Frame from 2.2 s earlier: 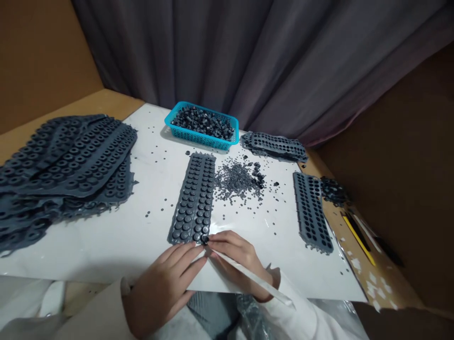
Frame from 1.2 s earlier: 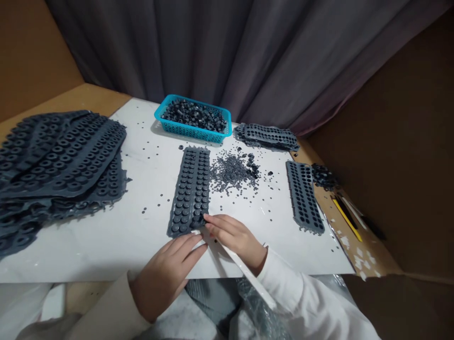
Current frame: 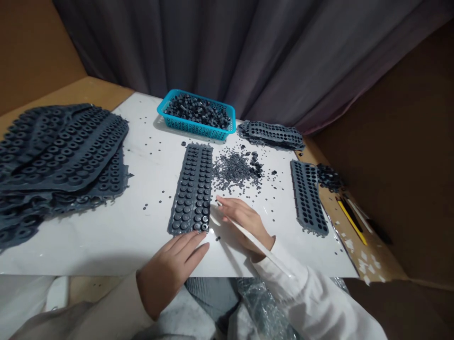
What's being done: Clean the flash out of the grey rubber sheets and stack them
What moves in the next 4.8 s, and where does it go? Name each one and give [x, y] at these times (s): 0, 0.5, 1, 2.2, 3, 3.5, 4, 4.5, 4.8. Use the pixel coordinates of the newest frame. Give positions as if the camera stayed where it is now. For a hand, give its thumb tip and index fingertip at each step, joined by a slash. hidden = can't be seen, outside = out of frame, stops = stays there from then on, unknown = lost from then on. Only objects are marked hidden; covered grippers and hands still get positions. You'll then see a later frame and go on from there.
thin white stick tool: [254, 240] [249, 260] [250, 229] [244, 243] [245, 213] [246, 222] [240, 237] [253, 198] [244, 216]
left hand: [195, 257]/[209, 246] [193, 256]/[208, 246] [191, 255]/[209, 247] [193, 257]/[210, 246] [189, 254]/[209, 246] [188, 254]/[209, 245] [185, 254]/[209, 246] [188, 253]/[209, 246] [185, 261]/[207, 240]
right hand: [223, 222]/[215, 215] [214, 230]/[207, 224] [216, 222]/[209, 216] [214, 216]/[208, 211] [221, 203]/[214, 198] [215, 213]/[209, 209] [214, 204]/[206, 199] [227, 190]/[222, 187] [214, 208]/[208, 204]

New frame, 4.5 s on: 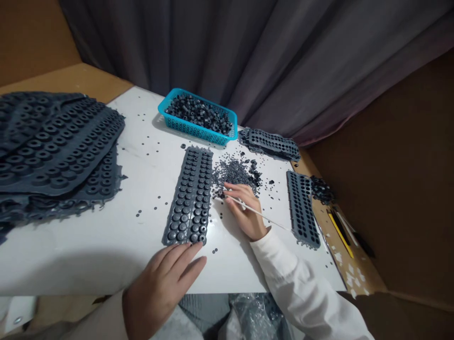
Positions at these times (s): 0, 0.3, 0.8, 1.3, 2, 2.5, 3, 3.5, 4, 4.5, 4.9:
thin white stick tool: [254, 211] [244, 230] [245, 233] [241, 235] [248, 217] [245, 216] [243, 231] [244, 211] [246, 202] [241, 205] [246, 201]
left hand: [183, 268]/[206, 260] [178, 275]/[203, 251] [183, 271]/[203, 247] [180, 282]/[203, 247] [179, 288]/[203, 247] stops
right hand: [227, 199]/[222, 196] [213, 219]/[207, 215] [214, 218]/[209, 214] [212, 220]/[208, 217] [219, 204]/[213, 200] [215, 209]/[209, 204] [218, 199]/[212, 196] [216, 202]/[210, 199] [223, 186]/[217, 183] [215, 193]/[209, 192] [221, 189]/[214, 185]

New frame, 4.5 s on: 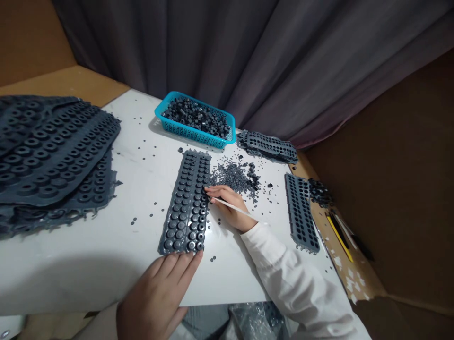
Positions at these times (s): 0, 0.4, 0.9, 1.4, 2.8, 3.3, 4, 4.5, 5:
thin white stick tool: [240, 211] [245, 207] [237, 211] [244, 208] [245, 208] [244, 208] [242, 214] [248, 211] [247, 206]
left hand: [176, 298]/[202, 254] [177, 298]/[201, 255] [176, 296]/[201, 254] [177, 299]/[201, 254] [177, 299]/[201, 255] [177, 299]/[201, 254] [177, 298]/[201, 254] [183, 253]/[203, 233] [203, 197]/[204, 196]

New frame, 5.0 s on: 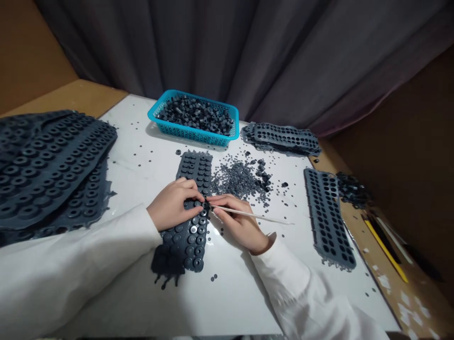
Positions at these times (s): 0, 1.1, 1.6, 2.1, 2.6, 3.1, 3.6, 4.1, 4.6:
thin white stick tool: [252, 215] [245, 227] [249, 221] [248, 231] [255, 217] [256, 220] [243, 218] [234, 222] [240, 205]
left hand: [202, 205]/[203, 202] [203, 203]/[202, 204] [202, 203]/[202, 204] [203, 202]/[202, 204] [203, 203]/[203, 203] [207, 236]/[208, 230] [193, 302]/[205, 291] [200, 305]/[206, 290] [196, 310]/[204, 290]
right hand: [215, 208]/[209, 206] [214, 212]/[206, 210] [213, 211]/[206, 208] [213, 213]/[205, 211] [219, 203]/[214, 201] [221, 201]/[221, 202] [212, 200]/[211, 202] [210, 199]/[205, 198] [213, 186]/[211, 190]

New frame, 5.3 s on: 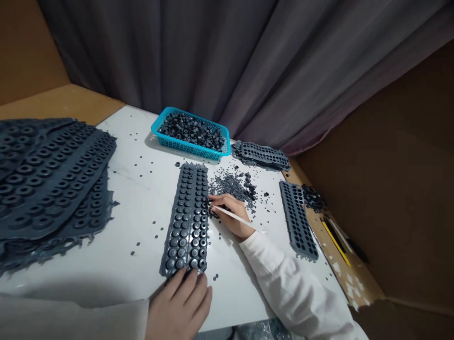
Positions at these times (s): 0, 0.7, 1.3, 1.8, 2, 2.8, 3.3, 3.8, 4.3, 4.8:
thin white stick tool: [238, 219] [232, 226] [234, 221] [239, 210] [237, 210] [235, 213] [239, 201] [236, 201] [236, 200] [233, 188]
left hand: [207, 304]/[210, 290] [208, 298]/[209, 290] [207, 300]/[210, 289] [206, 296]/[210, 290] stops
right hand: [213, 208]/[213, 210] [211, 202]/[208, 205] [211, 206]/[208, 210] [214, 200]/[213, 201] [211, 201]/[210, 202] [209, 201]/[208, 203] [214, 192]/[213, 194] [215, 184]/[213, 187] [212, 186]/[211, 189] [211, 183]/[212, 186]

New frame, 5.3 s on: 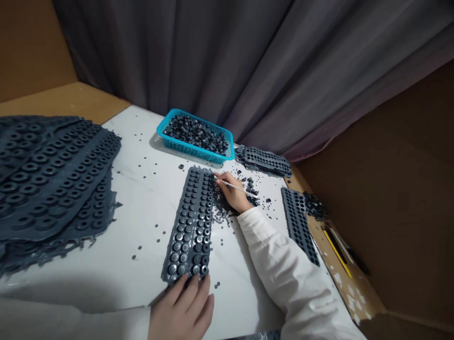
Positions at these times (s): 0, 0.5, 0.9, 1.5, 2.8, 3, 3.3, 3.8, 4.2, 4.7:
thin white stick tool: [238, 189] [235, 197] [240, 183] [237, 187] [239, 191] [242, 182] [243, 188] [240, 196] [244, 187] [259, 243]
left hand: [205, 303]/[211, 298] [206, 303]/[211, 297] [204, 304]/[211, 298] [206, 305]/[212, 298] [206, 304]/[211, 298] [206, 302]/[210, 297] [206, 302]/[211, 296] [205, 302]/[210, 296] [204, 302]/[210, 297] [207, 324]/[212, 307]
right hand: [218, 180]/[219, 182] [216, 182]/[216, 185] [223, 175]/[223, 178] [221, 176]/[221, 179] [222, 178]/[220, 180] [222, 177]/[223, 180] [222, 183]/[224, 186] [220, 187]/[219, 188] [230, 175]/[228, 178] [227, 224]/[227, 225]

